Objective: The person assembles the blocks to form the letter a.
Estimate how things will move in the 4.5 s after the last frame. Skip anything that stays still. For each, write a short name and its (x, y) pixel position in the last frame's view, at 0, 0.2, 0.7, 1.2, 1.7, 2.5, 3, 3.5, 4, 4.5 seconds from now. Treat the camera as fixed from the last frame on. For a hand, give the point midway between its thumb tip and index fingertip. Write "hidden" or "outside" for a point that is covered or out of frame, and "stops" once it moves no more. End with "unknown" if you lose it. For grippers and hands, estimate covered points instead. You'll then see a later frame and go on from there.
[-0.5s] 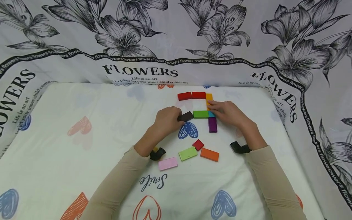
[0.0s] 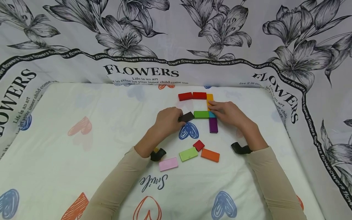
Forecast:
pale yellow rectangular block: (156, 150) (156, 150) (156, 150) (156, 150) (156, 150) (155, 151) (163, 141) (170, 130) (174, 128) (176, 128)
left hand: (180, 121) (180, 120) (179, 119) (170, 124) (160, 138) (147, 153) (156, 145) (165, 138) (170, 135) (172, 137)

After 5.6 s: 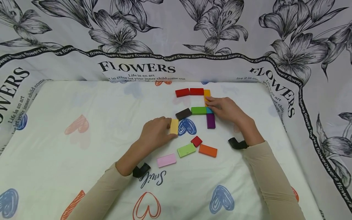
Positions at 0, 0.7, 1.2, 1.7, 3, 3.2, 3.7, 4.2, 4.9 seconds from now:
pale yellow rectangular block: (174, 126) (174, 125) (176, 125) (177, 125) (183, 124) stops
pink rectangular block: (167, 160) (167, 160) (167, 160) (167, 160) (167, 160) (167, 160) (168, 160) (168, 159) (180, 133)
left hand: (170, 132) (170, 128) (172, 128) (172, 130) (174, 138) (178, 146) (166, 160) (160, 162) (171, 136)

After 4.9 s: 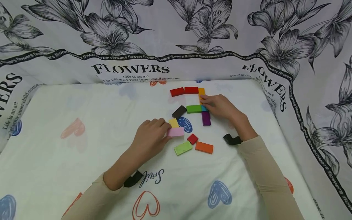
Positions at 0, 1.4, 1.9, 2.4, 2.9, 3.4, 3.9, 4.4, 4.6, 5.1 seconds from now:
pink rectangular block: (175, 132) (188, 138) stops
left hand: (166, 135) (180, 138) (181, 138) (177, 132) stops
right hand: (197, 103) (198, 103) (198, 103) (198, 103) (198, 103) (200, 106) (206, 130) (214, 145) (213, 151) (213, 155)

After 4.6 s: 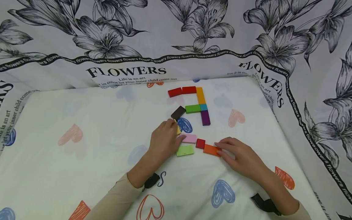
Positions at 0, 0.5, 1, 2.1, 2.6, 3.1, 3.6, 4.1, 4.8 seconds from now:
orange rectangular block: (212, 150) (212, 150) (216, 149) (219, 136) (218, 136) (216, 135) stops
small red square block: (200, 144) (200, 144) (200, 144) (200, 144) (200, 144) (200, 144) (199, 142) (206, 130) (207, 130)
right hand: (213, 151) (213, 155) (218, 153) (221, 140) (217, 138) (196, 149) (197, 145) (203, 132) (205, 131)

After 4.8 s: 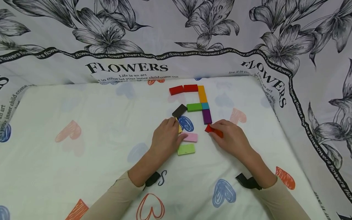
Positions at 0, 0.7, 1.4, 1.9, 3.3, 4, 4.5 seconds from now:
light green rectangular block: (186, 149) (186, 149) (184, 150) (190, 152) (203, 139) (200, 139) (200, 139)
right hand: (207, 130) (194, 144) (184, 159) (189, 157) (203, 140) (200, 137) (200, 137)

